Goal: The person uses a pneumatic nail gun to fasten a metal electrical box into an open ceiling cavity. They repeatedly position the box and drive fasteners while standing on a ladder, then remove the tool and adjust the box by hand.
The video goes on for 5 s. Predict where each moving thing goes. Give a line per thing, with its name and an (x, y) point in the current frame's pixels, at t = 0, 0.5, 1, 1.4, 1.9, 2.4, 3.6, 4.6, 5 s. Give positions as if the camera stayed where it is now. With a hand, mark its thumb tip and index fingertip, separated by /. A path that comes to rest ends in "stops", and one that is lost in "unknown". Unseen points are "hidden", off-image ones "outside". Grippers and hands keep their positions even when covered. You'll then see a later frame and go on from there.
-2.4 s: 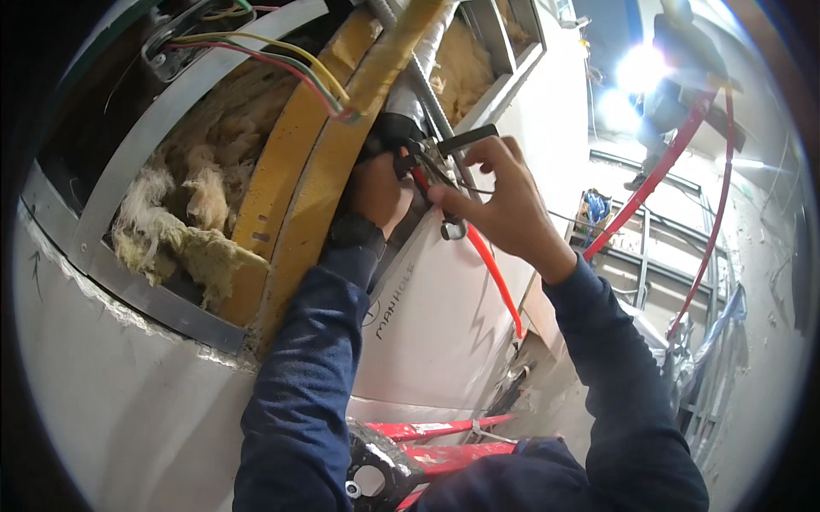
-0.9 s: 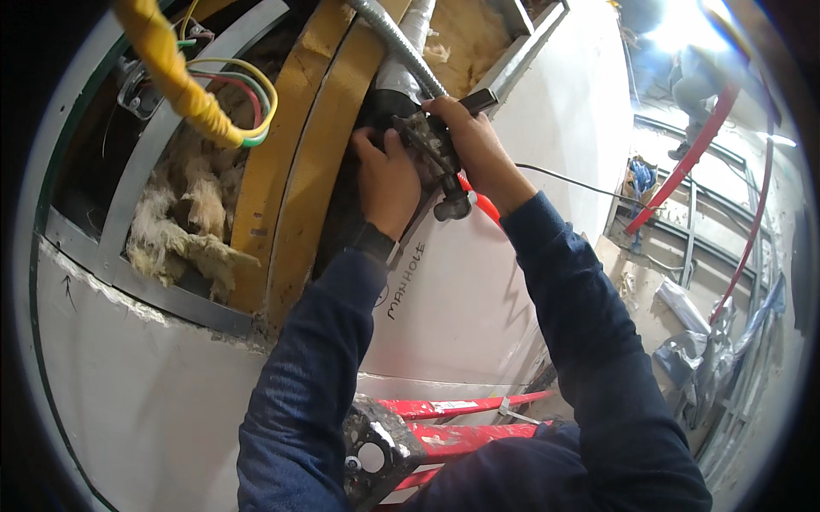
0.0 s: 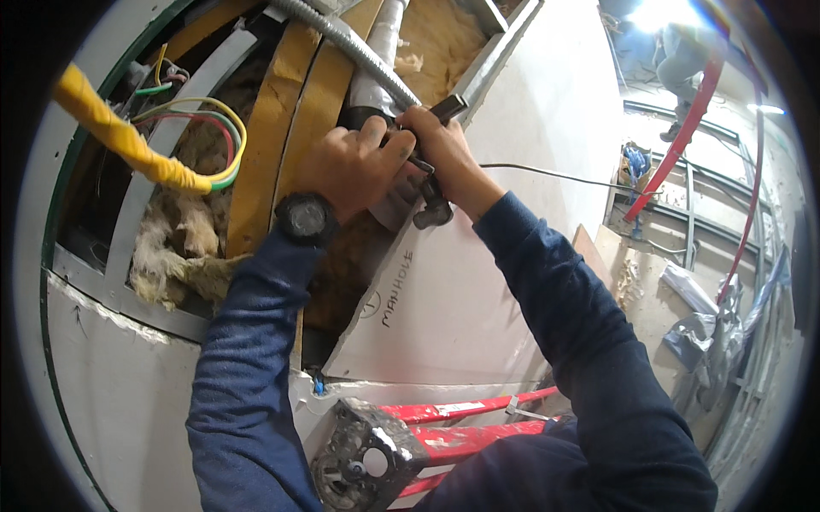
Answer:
metal flaring tool yoke with crank handle: (423, 169) (421, 174) (408, 157) (410, 154) (399, 156) (409, 150) (419, 154) (404, 153) (389, 147)
left hand: (413, 167)/(392, 144) (403, 96)/(380, 118) (373, 162)/(357, 155) (376, 176)/(356, 154) (382, 160)/(366, 148) (385, 166)/(352, 149) (363, 155)/(382, 147) (362, 144)/(382, 148) (355, 147)/(380, 146)
right hand: (410, 113)/(402, 131) (409, 108)/(395, 123) (405, 108)/(394, 126) (410, 111)/(391, 133) (395, 114)/(388, 133) (410, 106)/(399, 129) (420, 116)/(408, 147) (401, 112)/(399, 132) (397, 119)/(421, 120)

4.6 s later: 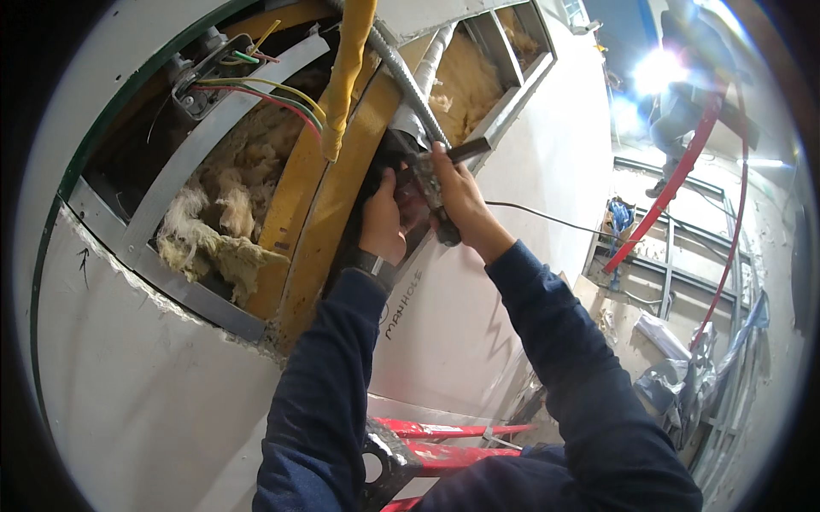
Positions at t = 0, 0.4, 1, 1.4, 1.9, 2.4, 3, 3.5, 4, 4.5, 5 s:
metal flaring tool yoke with crank handle: (427, 183) (414, 175) (421, 178) (414, 180) (439, 196) (442, 205) (436, 198) (435, 188) stops
left hand: (389, 168)/(405, 176) (383, 170)/(404, 173) (378, 165)/(400, 167) (375, 168)/(399, 170) (431, 194)/(437, 147) (448, 193)/(458, 153) (426, 199)/(408, 179) (447, 158)/(436, 129) (416, 175)/(431, 138) (406, 217)/(409, 176) (426, 200)/(429, 140)
right hand: (433, 146)/(423, 164) (428, 152)/(443, 156) (435, 146)/(431, 152) (431, 148)/(436, 154) (441, 160)/(433, 164) (443, 160)/(430, 161) (446, 157)/(430, 163) (442, 160)/(431, 162) (448, 156)/(429, 171) stops

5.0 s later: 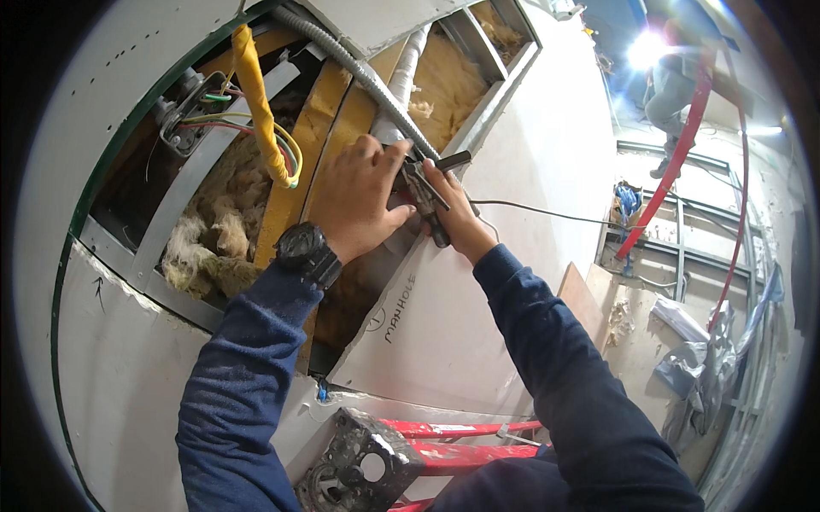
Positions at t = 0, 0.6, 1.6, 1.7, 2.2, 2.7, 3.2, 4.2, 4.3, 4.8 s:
metal flaring tool yoke with crank handle: (422, 192) (427, 202) (422, 191) (425, 193) (428, 199) (424, 191) (464, 260) (309, 505) (308, 503) (289, 470)
dark steel flaring clamp bar: (428, 168) (435, 167) (427, 170) (436, 167) (438, 168) (427, 171) (459, 240) (308, 490) (315, 500) (337, 505)
left hand: (409, 205)/(404, 148) (435, 176)/(423, 137) (416, 206)/(408, 148) (433, 208)/(428, 159) (433, 163)/(412, 143) (376, 204)/(376, 180) (402, 267)/(408, 247) outside outside outside
right hand: (428, 162)/(416, 175) (431, 169)/(418, 174) (428, 165)/(416, 174) (415, 178)/(413, 170) (430, 164)/(420, 168) (429, 163)/(416, 173) (478, 222)/(450, 245) outside/(307, 496) outside/(302, 497) (301, 489)/(270, 452)

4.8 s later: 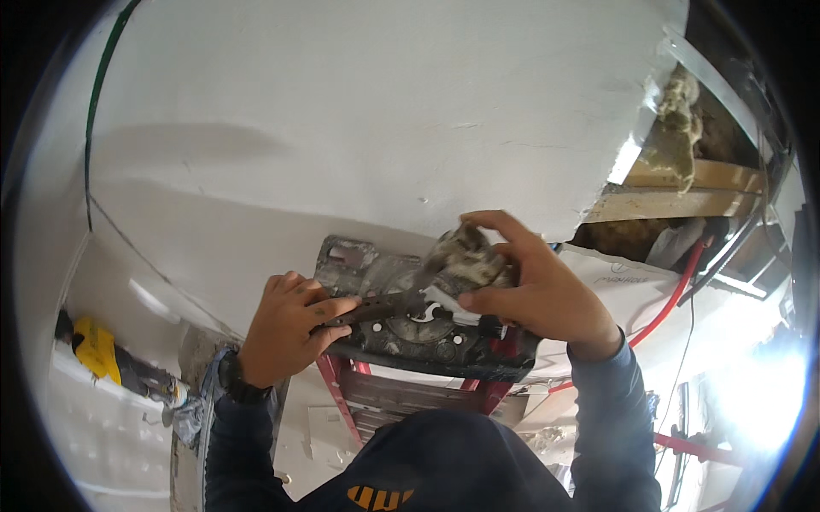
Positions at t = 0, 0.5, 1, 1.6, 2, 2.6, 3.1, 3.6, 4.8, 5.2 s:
metal flaring tool yoke with crank handle: (466, 260) (402, 279) (434, 286) stops
dark steel flaring clamp bar: (372, 308) (362, 298) (353, 293) stops
left hand: (336, 331)/(348, 302) (344, 292)/(341, 243) (315, 267)/(316, 237) (314, 258)/(313, 236) (311, 259)/(313, 233) (300, 246)/(300, 230) (291, 250)/(287, 237) (292, 255)/(288, 242) (293, 249)/(292, 240) (300, 255)/(298, 249)
right hand: (463, 293)/(465, 219) (436, 300)/(440, 261) (611, 274)/(602, 269) (710, 228)/(691, 227) (709, 231)/(697, 230) (691, 230)/(690, 222) (689, 234)/(692, 226) (688, 234)/(693, 227) (689, 236)/(686, 233) (696, 229)/(685, 228)

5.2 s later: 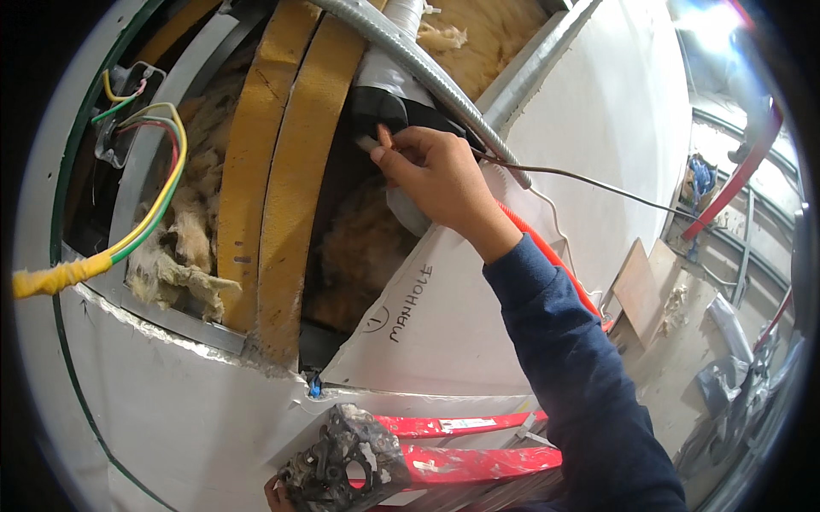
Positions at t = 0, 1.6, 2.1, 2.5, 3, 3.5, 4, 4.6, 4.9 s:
right hand: (378, 153)/(392, 159) (413, 102)/(431, 117) (418, 97)/(433, 117) (421, 93)/(436, 114) (423, 94)/(440, 122) (420, 99)/(439, 117) (419, 105)/(437, 123) (425, 103)/(437, 125) (426, 100)/(438, 122)

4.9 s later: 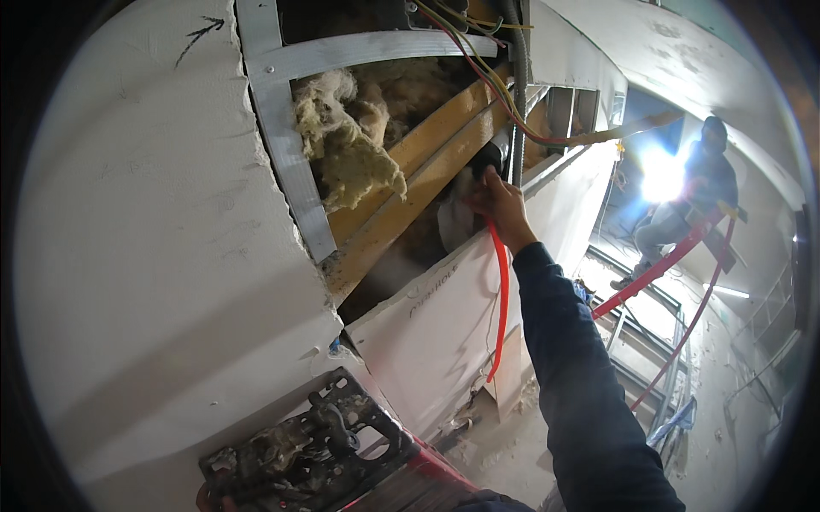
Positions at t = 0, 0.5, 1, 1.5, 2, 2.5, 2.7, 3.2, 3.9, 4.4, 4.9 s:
flexible metal conduit: (519, 109) (519, 109) (519, 109) (519, 109) (519, 109) (519, 109) (519, 94) (527, 91) stops
clump of yellowish fiberglass insulation: (346, 147) (346, 147) (346, 147) (346, 147) (346, 147) (346, 147) (346, 147) (346, 147) (346, 147) (325, 134) (326, 121)
left hand: (226, 495)/(215, 479) (223, 496)/(218, 479) (217, 495)/(217, 481) (213, 494)/(218, 482) (211, 498)/(215, 487) (222, 502)/(209, 487) (227, 500)/(211, 487) (209, 499)/(213, 491) (221, 501)/(224, 495) (220, 500)/(222, 493) (232, 498)/(224, 492)
right hand: (490, 168)/(477, 183) (490, 169)/(476, 182) (491, 179)/(477, 181) (479, 192)/(473, 188) (476, 191)/(470, 189) (482, 189)/(492, 182) (503, 172)/(515, 171) (518, 215)/(522, 198) (455, 273)/(472, 238) (346, 214)/(342, 165) (330, 138)/(334, 135)

